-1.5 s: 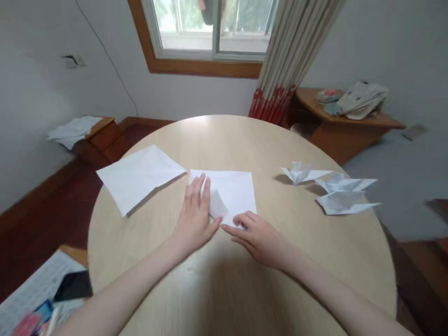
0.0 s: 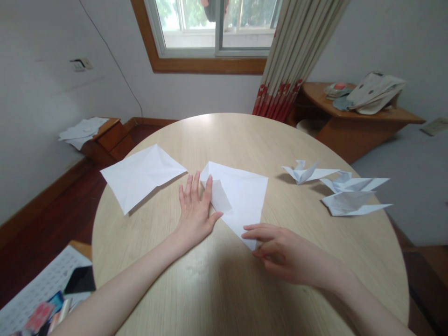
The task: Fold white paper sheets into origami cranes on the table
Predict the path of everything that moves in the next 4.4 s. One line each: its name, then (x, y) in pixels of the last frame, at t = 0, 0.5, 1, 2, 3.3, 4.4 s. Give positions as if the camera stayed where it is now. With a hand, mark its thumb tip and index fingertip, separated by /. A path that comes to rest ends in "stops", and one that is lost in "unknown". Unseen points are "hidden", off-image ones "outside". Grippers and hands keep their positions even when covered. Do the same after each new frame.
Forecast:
white paper sheet being folded: (237, 200) (236, 198) (229, 191) (228, 194) (232, 203) (236, 201)
left hand: (222, 209)/(211, 176) (222, 209)/(212, 177) (218, 208)/(207, 187) (220, 228)/(224, 215) (209, 223)/(217, 212) (214, 204)/(208, 202)
right hand: (268, 261)/(258, 269) (255, 238)/(244, 243) (245, 230)/(235, 210) (253, 234)/(232, 217) (257, 226)/(249, 203) (259, 210)/(259, 209)

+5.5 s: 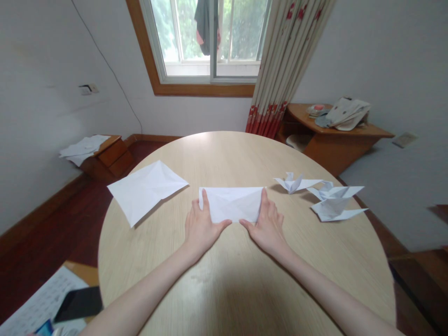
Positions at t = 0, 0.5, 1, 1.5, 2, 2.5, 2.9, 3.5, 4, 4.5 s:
white paper sheet being folded: (232, 204) (231, 204) (230, 205) (230, 205) (230, 206) (231, 206) (233, 207) (232, 205) (241, 224) (249, 218)
left hand: (227, 219)/(203, 189) (229, 218)/(208, 194) (216, 217)/(206, 198) (203, 219)/(204, 198) (198, 220)/(205, 199) (195, 221)/(204, 199) (205, 207)/(193, 188) (208, 217)/(213, 214) (231, 258)/(246, 257) (226, 266)/(246, 238)
right hand: (243, 216)/(266, 188) (239, 215)/(259, 189) (249, 215)/(259, 189) (261, 215)/(261, 193) (266, 216)/(261, 195) (269, 216)/(261, 196) (267, 205)/(262, 189) (260, 219)/(267, 193) (269, 240)/(257, 230) (279, 216)/(270, 219)

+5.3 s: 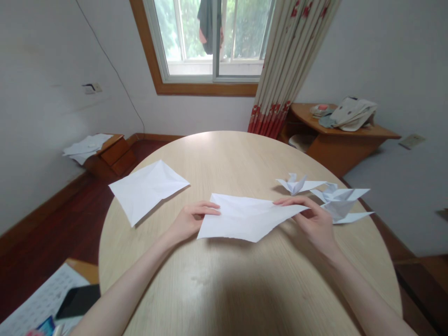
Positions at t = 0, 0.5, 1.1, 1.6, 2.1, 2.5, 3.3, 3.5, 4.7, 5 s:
white paper sheet being folded: (246, 217) (244, 202) (242, 197) (242, 199) (240, 197) (242, 203) (247, 213) (247, 212) (242, 229) (245, 226)
left hand: (216, 220)/(220, 217) (210, 207)/(212, 204) (210, 209)/(212, 207) (208, 213)/(219, 216) (210, 207)/(209, 201) (212, 208)/(209, 193) (214, 214)/(219, 212) (208, 210)/(217, 215) (222, 209)/(219, 200) (235, 210)/(231, 221)
right hand: (285, 205)/(282, 206) (278, 205)/(278, 211) (277, 206)/(278, 207) (275, 208)/(274, 209) (273, 208)/(282, 189) (270, 210)/(270, 204) (271, 217)/(270, 215) (270, 212)/(268, 210) (261, 227)/(259, 231) (262, 222)/(260, 226)

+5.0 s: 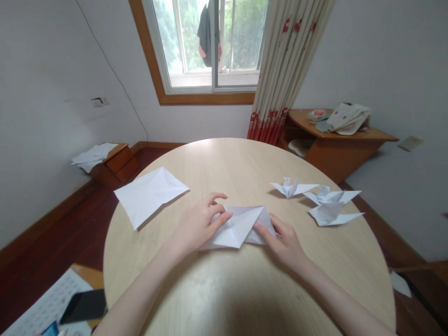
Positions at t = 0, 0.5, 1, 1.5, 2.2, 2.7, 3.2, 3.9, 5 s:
white paper sheet being folded: (239, 227) (243, 224) (243, 223) (241, 223) (237, 217) (238, 217) (241, 236) (240, 251) (232, 235)
left hand: (229, 212)/(226, 222) (232, 255)/(227, 235) (216, 235)/(230, 234) (221, 221)/(218, 195) (204, 218)/(206, 210) (222, 207)/(222, 208) (235, 236)/(228, 218) (235, 238)/(225, 223) (223, 217)/(224, 230)
right hand: (255, 223)/(254, 228) (255, 221)/(254, 225) (254, 219)/(252, 220) (255, 220)/(254, 223) (259, 217)/(256, 220) (249, 211)/(248, 214) (244, 225)/(240, 228) (248, 224)/(239, 239) (241, 231)/(246, 222)

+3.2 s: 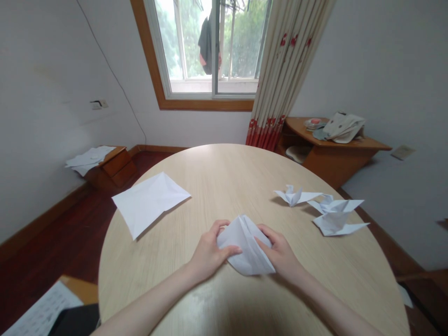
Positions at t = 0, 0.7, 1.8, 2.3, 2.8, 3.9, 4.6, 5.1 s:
white paper sheet being folded: (247, 247) (248, 264) (238, 246) (236, 244) (234, 245) (239, 249) stops
left hand: (241, 247)/(233, 227) (243, 250)/(230, 233) (228, 227)/(228, 240) (222, 232)/(225, 221) (229, 253)/(231, 236) (230, 271)/(232, 234) (235, 278)/(234, 237) (236, 280)/(234, 233)
right hand: (250, 236)/(245, 238) (256, 236)/(246, 250) (248, 242)/(252, 232) (251, 232)/(252, 238) (251, 248)/(228, 231) (269, 258)/(248, 246) (249, 262)/(239, 238) (247, 252)/(239, 238)

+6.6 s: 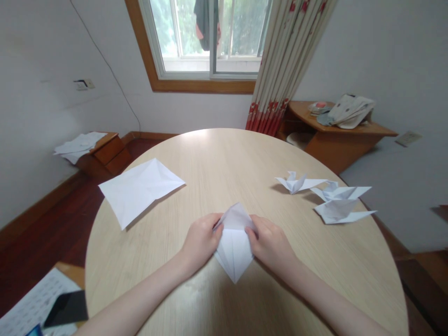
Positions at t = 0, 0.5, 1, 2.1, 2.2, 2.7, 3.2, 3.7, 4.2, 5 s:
white paper sheet being folded: (234, 243) (234, 240) (232, 237) (240, 271) (244, 281) (249, 289) (244, 281) (242, 264) (238, 251) (237, 228)
left hand: (221, 225)/(228, 223) (216, 225)/(225, 210) (221, 217)/(226, 221) (230, 224)/(226, 233) (234, 226)/(230, 226) (234, 228)/(230, 237) (221, 214)/(222, 227) (229, 226)/(225, 232) (221, 221)/(222, 207) (238, 241)/(231, 240)
right hand: (250, 226)/(244, 226) (248, 226)/(242, 219) (262, 221)/(251, 208) (237, 229)/(242, 238) (233, 235)/(241, 243) (229, 246)/(243, 251) (233, 243)/(240, 251) (237, 233)/(244, 240) (240, 228)/(240, 230) (258, 226)/(260, 227)

